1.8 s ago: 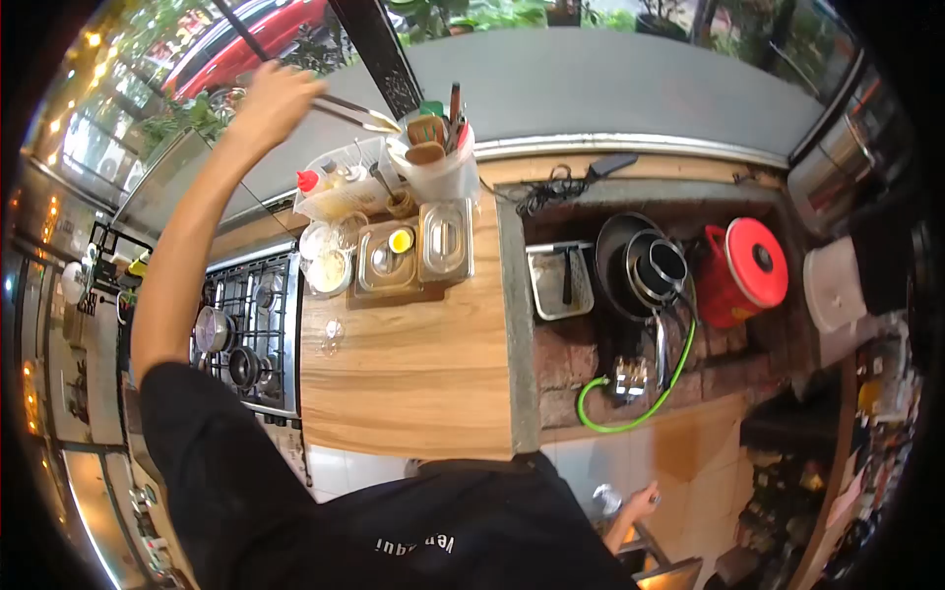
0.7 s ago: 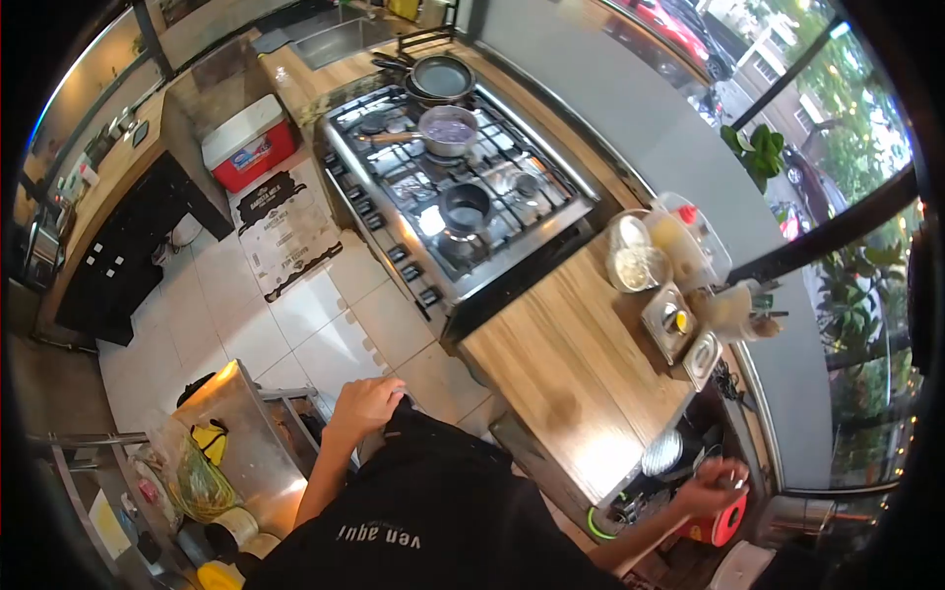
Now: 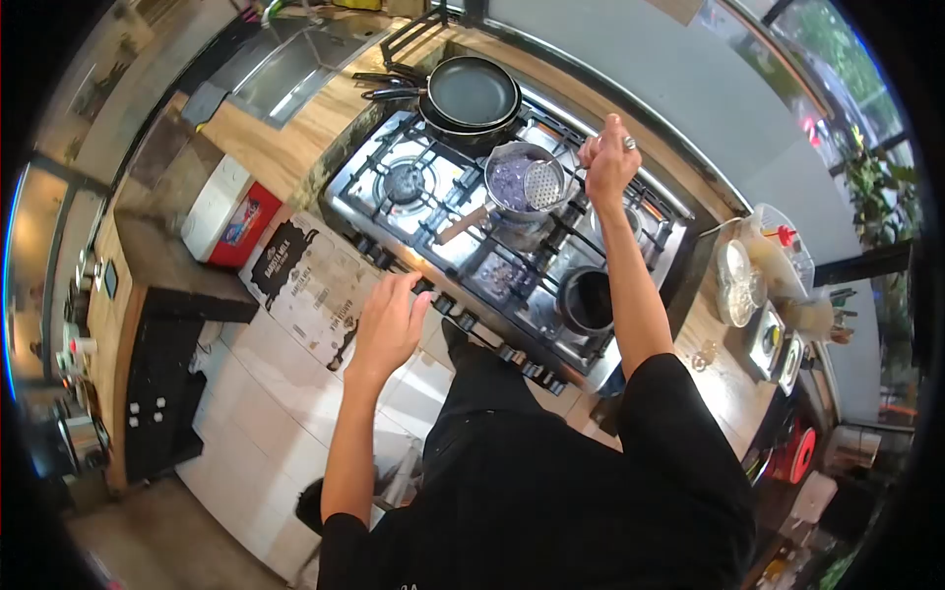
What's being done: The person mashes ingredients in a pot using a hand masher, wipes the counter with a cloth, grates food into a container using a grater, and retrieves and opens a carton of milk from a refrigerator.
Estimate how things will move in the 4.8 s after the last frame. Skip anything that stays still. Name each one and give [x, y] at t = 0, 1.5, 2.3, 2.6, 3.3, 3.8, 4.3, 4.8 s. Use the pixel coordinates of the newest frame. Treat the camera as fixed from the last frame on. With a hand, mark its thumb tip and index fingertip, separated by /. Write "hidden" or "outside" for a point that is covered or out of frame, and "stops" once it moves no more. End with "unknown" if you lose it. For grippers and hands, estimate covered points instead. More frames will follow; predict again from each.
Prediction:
steel potato masher: [569, 171] [524, 134] [507, 160] [508, 156] [528, 157] [525, 162] [521, 157] [534, 136]
saucepan of purple mash with wooden handle: [523, 181] [521, 182] [510, 199] [513, 195] [512, 195] [513, 192] [525, 189] [524, 186]
left hand: [427, 297]/[416, 277] [484, 218]/[475, 235] [476, 240]/[464, 264] [481, 235]/[469, 259] [480, 236]/[467, 259] [481, 227]/[465, 252] [490, 226]/[474, 247] [490, 223]/[477, 243]
right hand: [616, 116]/[605, 140] [511, 116]/[514, 137] [509, 147]/[511, 172] [499, 144]/[502, 164] [517, 143]/[515, 160] [520, 145]/[515, 161] [521, 142]/[517, 159] [535, 114]/[532, 131]

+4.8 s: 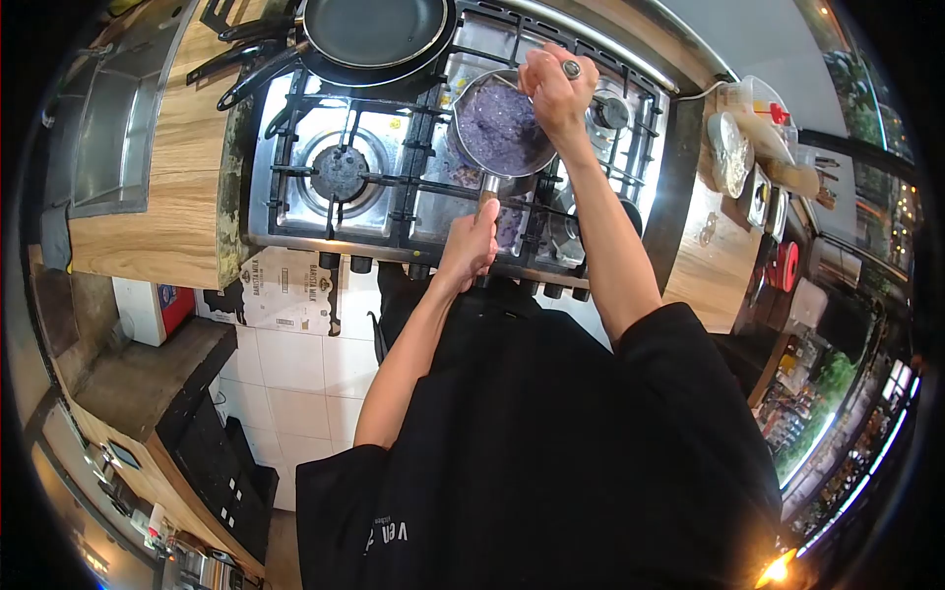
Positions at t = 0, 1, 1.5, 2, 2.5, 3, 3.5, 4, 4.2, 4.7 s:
steel potato masher: [540, 88] [533, 112] [531, 120] [525, 133] [520, 139] [541, 99] [557, 99] [532, 125] [536, 122] [532, 110]
right hand: [532, 51]/[533, 79] [530, 89]/[533, 117] [541, 98]/[536, 124] [536, 111]/[536, 136] [519, 126]/[524, 148] [543, 41]/[544, 68] [565, 50]/[558, 74] [528, 87]/[529, 115] [544, 89]/[539, 113] [520, 81]/[522, 108]

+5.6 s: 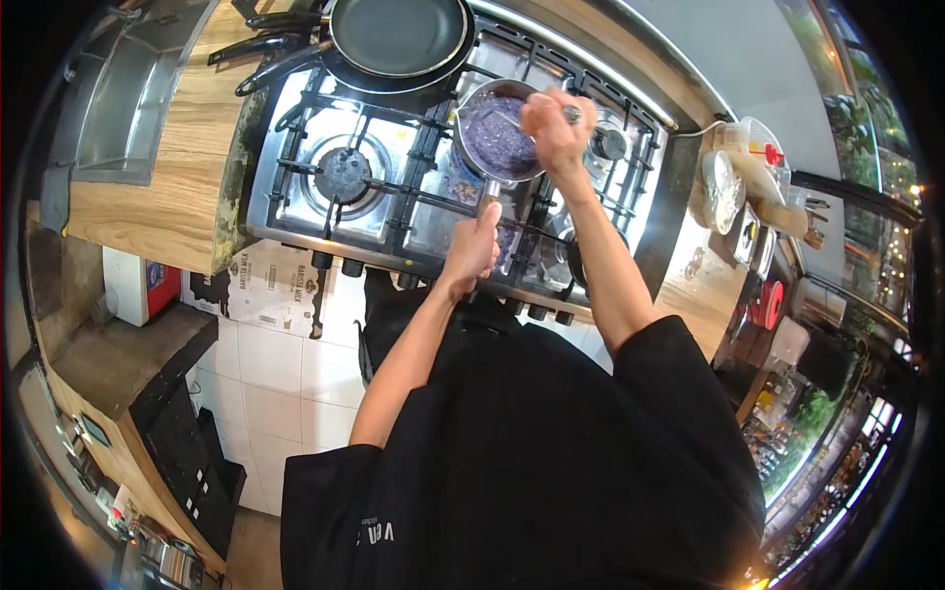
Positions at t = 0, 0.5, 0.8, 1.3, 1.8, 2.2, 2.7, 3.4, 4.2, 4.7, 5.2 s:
steel potato masher: [537, 121] [536, 119] [566, 145] [542, 172] [527, 182] [518, 178] [517, 177] [516, 96] stops
saucepan of purple mash with wooden handle: [505, 130] [504, 131] [508, 130] [519, 132] [520, 133] [522, 134] [522, 139] [510, 137] [486, 153] [289, 159] [132, 133]
left hand: [495, 207]/[491, 240] [495, 206]/[490, 241] [491, 203]/[485, 237] [489, 197]/[480, 230] [487, 195]/[480, 229] [489, 195]/[480, 227] [486, 194]/[479, 228] [483, 224]/[475, 235] [261, 342]/[262, 338] [75, 200]/[75, 197] unknown
right hand: [539, 100]/[530, 123] [542, 93]/[548, 124] [635, 128]/[616, 138] [578, 207]/[584, 214] [555, 224]/[558, 233] [551, 224]/[553, 230] [548, 225]/[551, 235] [579, 130]/[605, 98] [489, 222]/[476, 249] [294, 282]/[287, 306] [117, 207]/[124, 229]

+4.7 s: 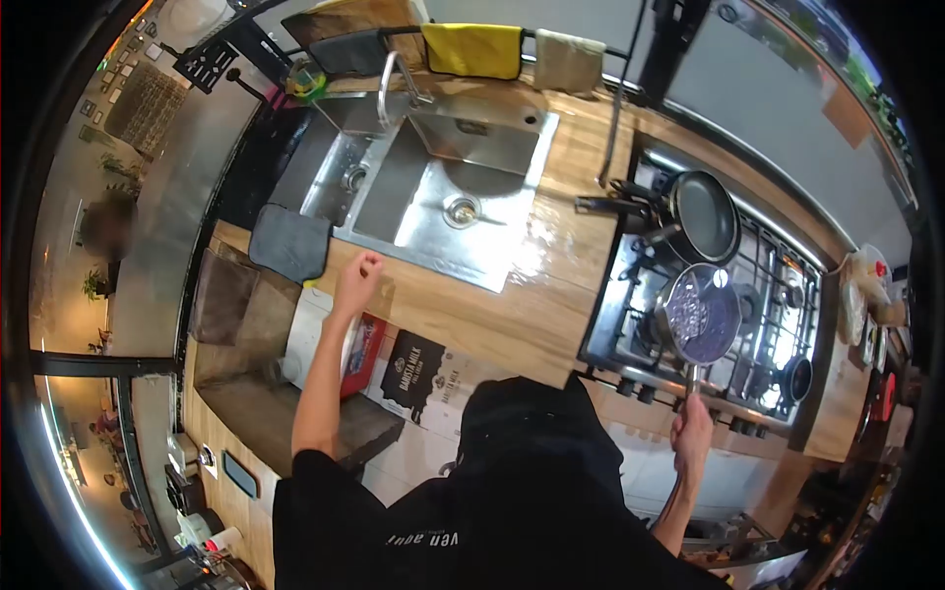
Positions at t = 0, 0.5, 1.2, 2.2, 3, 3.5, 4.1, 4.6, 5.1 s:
steel potato masher: [712, 286] [712, 286] [712, 286] [712, 286] [712, 286] [712, 286] [756, 302] [810, 308] [811, 322]
saucepan of purple mash with wooden handle: [700, 314] [485, 232] [410, 170] [428, 189] [737, 325] [770, 316] [776, 311] [770, 313] [768, 316]
chrome faucet lever: [422, 100] [422, 95] [414, 92] [414, 84] [562, 121] hidden hidden hidden hidden
left hand: [381, 263]/[379, 260] [419, 104]/[430, 81] [428, 110]/[440, 103] [430, 97]/[440, 91] [374, 407]/[372, 409] [510, 455]/[509, 450] [764, 363]/[759, 374] stops
right hand: [697, 394]/[683, 411] [489, 300]/[488, 323] [407, 218]/[413, 239] [419, 253]/[424, 273] [721, 392]/[708, 405] [755, 363]/[744, 375] [741, 305]/[743, 290] [795, 301]/[792, 306] [794, 309]/[791, 314]

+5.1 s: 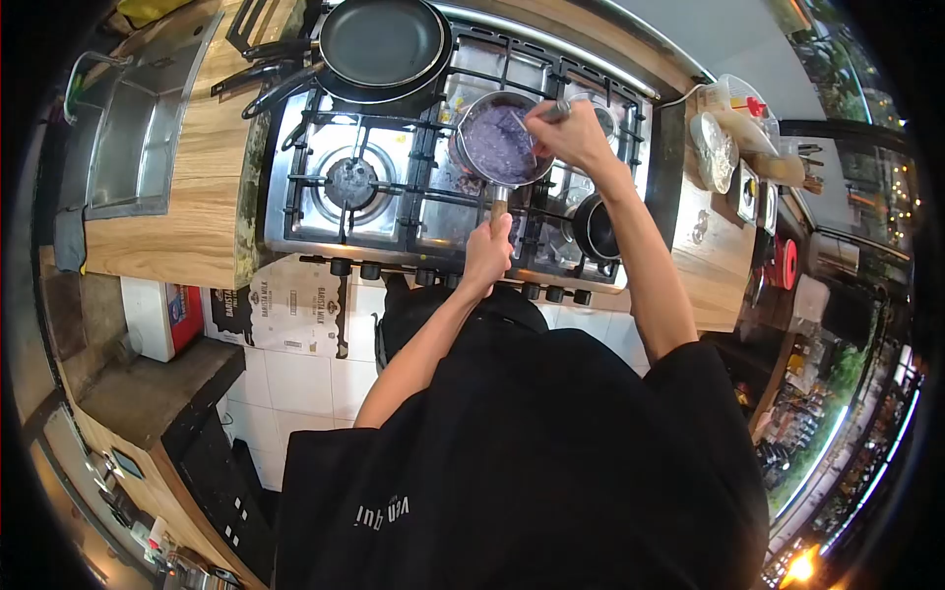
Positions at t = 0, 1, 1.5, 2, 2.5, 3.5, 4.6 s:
steel potato masher: [537, 127] [510, 115] [510, 125] [518, 110] [549, 151] [562, 147] [541, 116]
saucepan of purple mash with wooden handle: [505, 140] [493, 131] [491, 128] [493, 123] [497, 132] [512, 135] [509, 141]
left hand: [508, 215]/[506, 234] [498, 204]/[502, 223] [497, 205]/[501, 229] [493, 197]/[496, 222] [491, 205]/[491, 229] [493, 202]/[488, 232] [502, 211]/[502, 241]
right hand: [528, 119]/[530, 129] [524, 103]/[530, 103] [520, 121]/[531, 120] [529, 108]/[539, 106] [564, 155]/[564, 151] [577, 157]/[576, 153] [539, 101]/[541, 112]

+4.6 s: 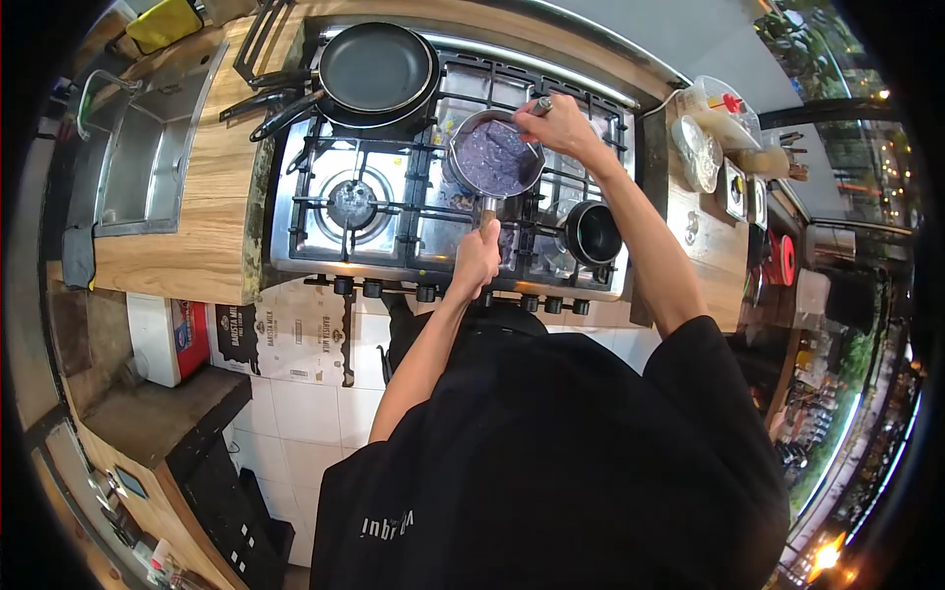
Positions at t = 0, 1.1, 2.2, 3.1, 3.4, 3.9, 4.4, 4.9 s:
steel potato masher: [523, 128] [512, 135] [523, 126] [497, 126] [496, 142] [494, 122] [509, 125] [491, 129]
right hand: [519, 113]/[522, 125] [511, 125]/[509, 130] [518, 115]/[523, 131] [484, 120]/[484, 127] [490, 135]/[495, 145] [489, 103]/[494, 117] [502, 104]/[510, 118] [485, 112]/[490, 126]

